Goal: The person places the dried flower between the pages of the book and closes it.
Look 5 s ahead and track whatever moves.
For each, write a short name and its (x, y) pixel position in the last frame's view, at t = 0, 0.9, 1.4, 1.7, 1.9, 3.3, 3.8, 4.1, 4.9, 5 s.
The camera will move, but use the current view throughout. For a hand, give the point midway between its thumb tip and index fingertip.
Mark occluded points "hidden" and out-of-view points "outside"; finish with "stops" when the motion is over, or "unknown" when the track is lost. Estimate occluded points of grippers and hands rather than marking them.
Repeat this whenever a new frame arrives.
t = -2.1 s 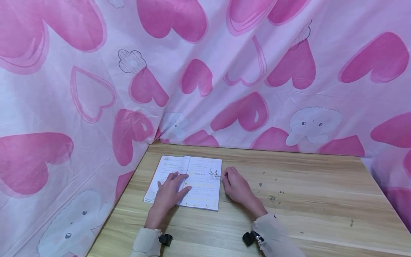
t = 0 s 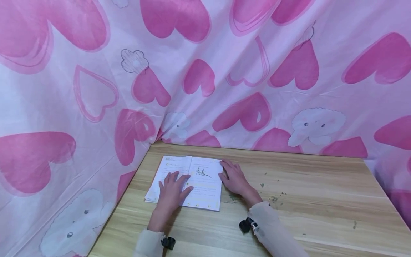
left hand: (191, 183) (219, 198) (221, 195) (221, 191) (219, 188) (179, 171) (165, 169) (159, 173) (164, 182) (164, 182)

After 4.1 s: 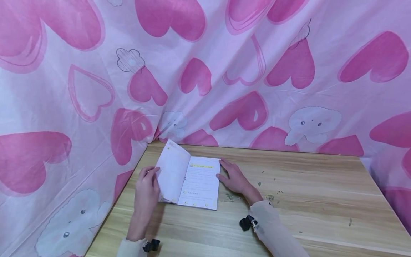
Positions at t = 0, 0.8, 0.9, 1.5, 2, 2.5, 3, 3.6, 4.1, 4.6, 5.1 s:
left hand: (156, 172) (161, 181) (161, 182) (175, 181) stops

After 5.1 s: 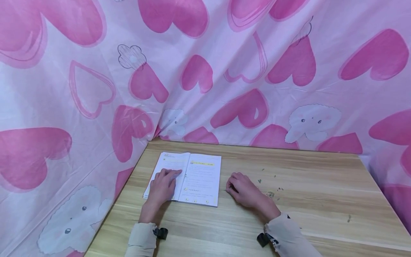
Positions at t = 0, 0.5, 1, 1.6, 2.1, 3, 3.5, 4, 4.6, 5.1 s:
long-stemmed dried sprig: (231, 188) (229, 185) (229, 182) (219, 181) (204, 175) (203, 173) stops
left hand: (178, 176) (178, 176) (178, 176) (178, 176) (178, 176) (178, 177) (182, 176) (210, 188) (218, 190) (217, 187)
right hand: (228, 192) (227, 187) (225, 178) (215, 168) (212, 167) (218, 163) (219, 166) stops

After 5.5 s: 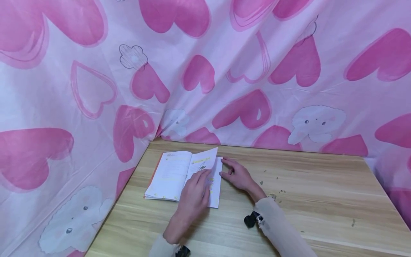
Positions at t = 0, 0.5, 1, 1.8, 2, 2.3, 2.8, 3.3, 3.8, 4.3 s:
long-stemmed dried sprig: (202, 168) (192, 165) hidden hidden hidden hidden hidden hidden hidden hidden
left hand: (210, 179) (200, 175) (175, 168) (156, 174) (159, 177) (164, 181) (179, 178) (187, 179) stops
right hand: (221, 168) (221, 167) (221, 168) (221, 168) (221, 168) (221, 168) (222, 168) (222, 168) (241, 165) (269, 182)

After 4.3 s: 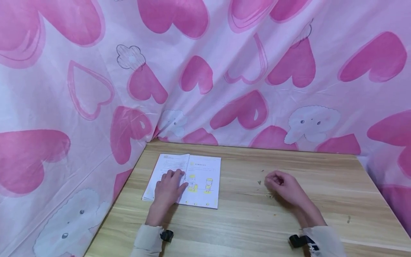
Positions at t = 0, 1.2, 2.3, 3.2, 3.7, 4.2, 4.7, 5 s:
small dried flower with round head: (270, 196) (266, 191) (261, 188) (232, 184) (215, 177) (203, 175) stops
right hand: (267, 181) (273, 196) (269, 191) (238, 184) (221, 178) (208, 177) (206, 176) (212, 171)

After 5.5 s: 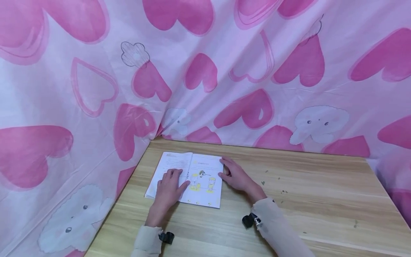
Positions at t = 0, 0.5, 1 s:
left hand: (185, 177) (166, 179) (171, 174)

